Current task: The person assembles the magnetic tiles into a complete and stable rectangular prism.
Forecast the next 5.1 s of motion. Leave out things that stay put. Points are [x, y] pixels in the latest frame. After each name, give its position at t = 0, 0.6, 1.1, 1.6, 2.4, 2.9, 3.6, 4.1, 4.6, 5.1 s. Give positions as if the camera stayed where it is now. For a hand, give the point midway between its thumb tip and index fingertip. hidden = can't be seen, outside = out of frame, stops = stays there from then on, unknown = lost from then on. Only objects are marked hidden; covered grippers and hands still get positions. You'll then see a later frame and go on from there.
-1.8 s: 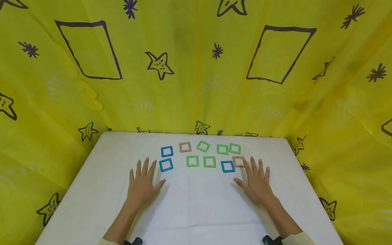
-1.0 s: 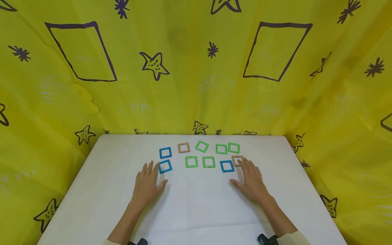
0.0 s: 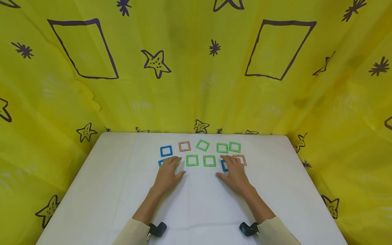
left hand: [186, 165] [190, 160] [193, 161] [194, 162] [197, 165] [197, 165] [194, 165] [185, 163] [171, 162] [167, 164]
right hand: [222, 165] [216, 162] [213, 161] [212, 162] stops

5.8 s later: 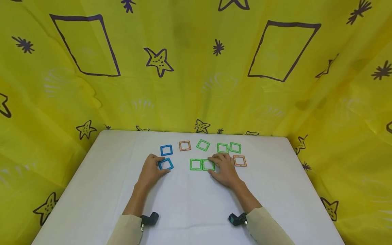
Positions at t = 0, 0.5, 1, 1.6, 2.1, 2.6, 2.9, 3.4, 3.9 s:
blue square magnetic tile: [165, 165] [168, 163] [171, 161] [177, 160] [183, 159] [187, 160] [189, 160] stops
left hand: [169, 164] [172, 164] [174, 163] [181, 162] [187, 161] [191, 161] [192, 162] stops

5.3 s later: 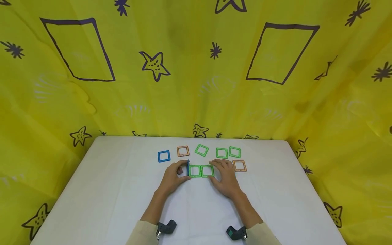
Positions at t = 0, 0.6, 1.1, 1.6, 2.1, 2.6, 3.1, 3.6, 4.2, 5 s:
blue square magnetic tile: [232, 173] [232, 173] [228, 171] [228, 171] [230, 171] [228, 171] [226, 168] [214, 167] [208, 168] [200, 171]
right hand: [212, 170] [223, 169] [229, 172] [230, 171] [230, 171] [234, 168] [233, 167] [222, 167] [215, 168] [207, 170]

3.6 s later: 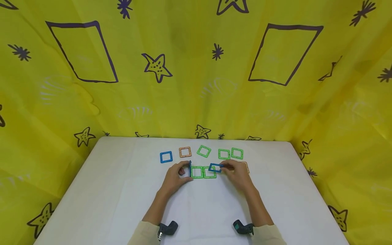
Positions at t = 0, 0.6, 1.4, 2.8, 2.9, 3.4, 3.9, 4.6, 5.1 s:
blue square magnetic tile: [216, 168] [210, 170] [202, 172] [198, 174] stops
right hand: [224, 168] [217, 170] [209, 172] [205, 173] [205, 173] [206, 172] [217, 169] [234, 164] [244, 165]

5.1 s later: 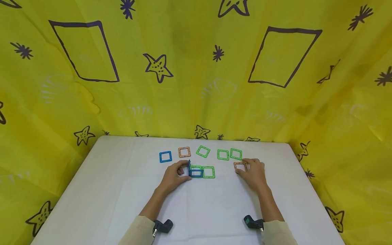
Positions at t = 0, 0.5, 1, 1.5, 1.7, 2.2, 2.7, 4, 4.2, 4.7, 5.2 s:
green square magnetic tile: [208, 172] [208, 172] [208, 172] [208, 172] [208, 172] [208, 172] [208, 172] [208, 173] [209, 174] [207, 177] [201, 184]
blue square magnetic tile: [189, 168] [190, 168] [190, 168] [189, 168] [189, 168] [189, 168] [189, 168] [189, 166] [190, 164] [194, 162] [198, 162]
orange square magnetic tile: [241, 167] [240, 168] [241, 168] [233, 166] [229, 168] [222, 170] [215, 171] [208, 175] [208, 176] [204, 180] [196, 184]
right hand: [242, 165] [245, 167] [246, 164] [240, 166] [237, 168] [229, 170] [222, 171] [215, 179] [214, 181] [208, 188] [200, 192]

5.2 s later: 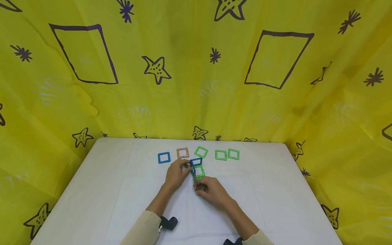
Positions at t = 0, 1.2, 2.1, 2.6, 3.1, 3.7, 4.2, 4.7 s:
right hand: [198, 191] [199, 185] [231, 153] [238, 152] [239, 154] [241, 156] [243, 156] [246, 154]

